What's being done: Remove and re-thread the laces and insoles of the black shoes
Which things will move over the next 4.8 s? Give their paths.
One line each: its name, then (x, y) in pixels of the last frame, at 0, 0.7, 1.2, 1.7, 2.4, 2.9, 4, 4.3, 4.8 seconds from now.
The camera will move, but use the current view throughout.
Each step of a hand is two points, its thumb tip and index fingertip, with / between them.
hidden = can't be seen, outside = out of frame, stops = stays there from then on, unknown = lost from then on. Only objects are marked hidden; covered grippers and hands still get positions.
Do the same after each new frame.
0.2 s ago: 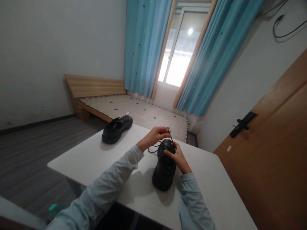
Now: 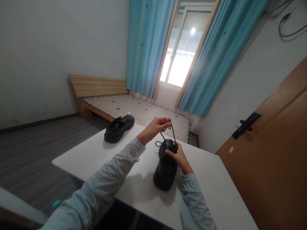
black shoelace: (169, 135) (171, 130) (175, 123) (186, 116) (183, 118) (165, 126) (156, 144) (155, 146) (157, 145)
left hand: (173, 124)/(170, 126) (182, 104)/(178, 105) (195, 91)/(193, 90) (210, 79)/(206, 80) (200, 82)/(198, 82) (175, 102)/(174, 102) (160, 135)/(161, 134) (160, 143)/(161, 143) (162, 146)/(162, 146)
right hand: (166, 151)/(173, 142) (166, 151)/(174, 142) (166, 151)/(175, 141) (166, 151)/(175, 142) (166, 152)/(176, 142) (166, 151)/(176, 142) (167, 149)/(169, 147) stops

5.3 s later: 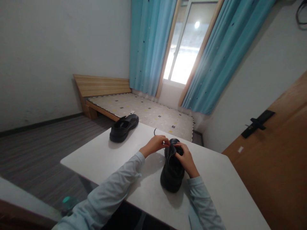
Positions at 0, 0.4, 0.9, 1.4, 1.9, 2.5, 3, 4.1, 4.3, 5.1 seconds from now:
black shoelace: (164, 145) (165, 145) (165, 145) (166, 146) (164, 146) (175, 145) (184, 146) (198, 152) (202, 153) (185, 153)
left hand: (168, 146)/(169, 146) (169, 147)/(169, 145) (170, 147)/(169, 146) (172, 147)/(169, 146) (164, 149)/(166, 144) (166, 140)/(167, 137) (168, 141)/(168, 140) (175, 157)/(177, 146) (175, 156)/(176, 146) (178, 157)/(183, 152)
right hand: (174, 151)/(174, 146) (174, 150)/(173, 146) (174, 150)/(173, 147) (174, 151)/(173, 150) (176, 150)/(174, 151) (192, 144)/(192, 145) (213, 144)/(215, 146) (257, 162)/(262, 167) (262, 161)/(266, 165) (182, 145)/(186, 148)

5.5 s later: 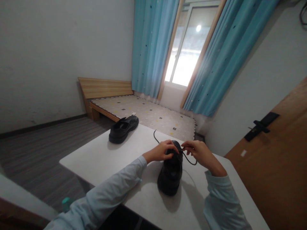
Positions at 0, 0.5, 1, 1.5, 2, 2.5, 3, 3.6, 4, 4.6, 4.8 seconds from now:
black shoelace: (186, 157) (184, 157) (181, 156) (181, 155) (177, 148) (159, 140) (157, 137) (157, 138) (158, 144) stops
left hand: (172, 155)/(179, 153) (169, 153)/(175, 152) (168, 152)/(174, 152) (174, 155)/(174, 152) (174, 145)/(173, 145) (154, 123)/(153, 127) (146, 119)/(146, 121) (153, 123)/(154, 124) (163, 138)/(164, 138) (161, 139)/(162, 140) (162, 141)/(163, 141)
right hand: (186, 148)/(181, 149) (183, 151)/(183, 152) (180, 151)/(180, 152) (178, 152)/(178, 154) (171, 159)/(173, 144) (171, 158)/(175, 141) (172, 156)/(175, 143) (172, 157)/(174, 144) (171, 156)/(167, 145) (170, 157)/(168, 151) (170, 157)/(169, 151)

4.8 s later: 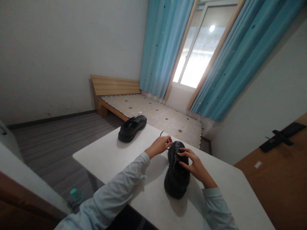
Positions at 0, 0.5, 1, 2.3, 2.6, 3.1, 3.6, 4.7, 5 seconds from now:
black shoelace: (169, 147) (173, 147) (177, 148) (188, 157) (188, 152) (194, 152) (194, 148) (175, 147) (175, 146)
left hand: (171, 144)/(172, 144) (173, 145)/(173, 145) (180, 143)/(178, 143) (186, 154)/(186, 152) (182, 149)/(183, 152) (180, 146)/(181, 148) (178, 146)/(179, 145) (171, 145)/(175, 142) (175, 145)/(174, 146)
right hand: (180, 162)/(178, 156) (180, 162)/(181, 150) (184, 157)/(184, 156) (188, 151)/(188, 154) (190, 154)/(192, 149) (210, 152)/(211, 148) (206, 151)/(207, 150) (177, 157)/(179, 150) (177, 157)/(180, 145)

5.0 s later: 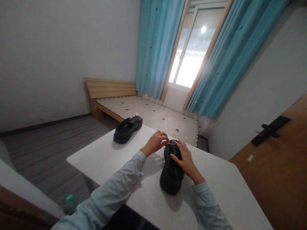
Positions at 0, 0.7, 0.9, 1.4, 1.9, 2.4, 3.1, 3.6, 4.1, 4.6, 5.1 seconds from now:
black shoelace: (169, 144) (168, 146) (166, 143) (166, 140) (169, 145) (173, 143) (181, 140) (183, 143) stops
left hand: (169, 143)/(169, 144) (168, 147)/(168, 146) (167, 136)/(165, 137) (159, 129)/(156, 130) (167, 132)/(164, 130) (173, 140)/(174, 138) (172, 137)/(174, 137) (172, 142)/(175, 141) (180, 154)/(180, 153) stops
right hand: (171, 154)/(174, 143) (172, 152)/(176, 149) (182, 147)/(180, 148) (186, 150)/(184, 151) (188, 149)/(185, 145) (182, 147)/(181, 141) (195, 144)/(192, 143) (200, 144)/(194, 147) (191, 149)/(190, 147) (184, 150)/(186, 149) (184, 151)/(186, 150)

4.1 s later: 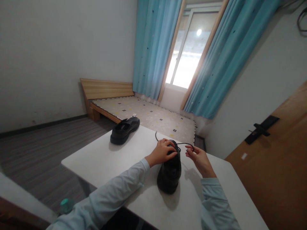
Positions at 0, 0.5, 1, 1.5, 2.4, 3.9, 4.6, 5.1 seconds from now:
black shoelace: (181, 144) (181, 144) (181, 145) (181, 144) (179, 146) (178, 146) (174, 146) (178, 145)
left hand: (177, 154)/(176, 153) (176, 155)/(177, 152) (176, 155)/(177, 154) (176, 155)/(177, 154) (164, 139)/(168, 138) (176, 154)/(176, 153) (169, 139)/(169, 141) (163, 134)/(163, 136)
right hand: (187, 149)/(186, 147) (181, 150)/(182, 149) (180, 151)/(182, 150) (180, 151)/(183, 150) (180, 151)/(183, 151) (178, 150)/(179, 151) (180, 152)/(179, 150) (191, 146)/(191, 148)

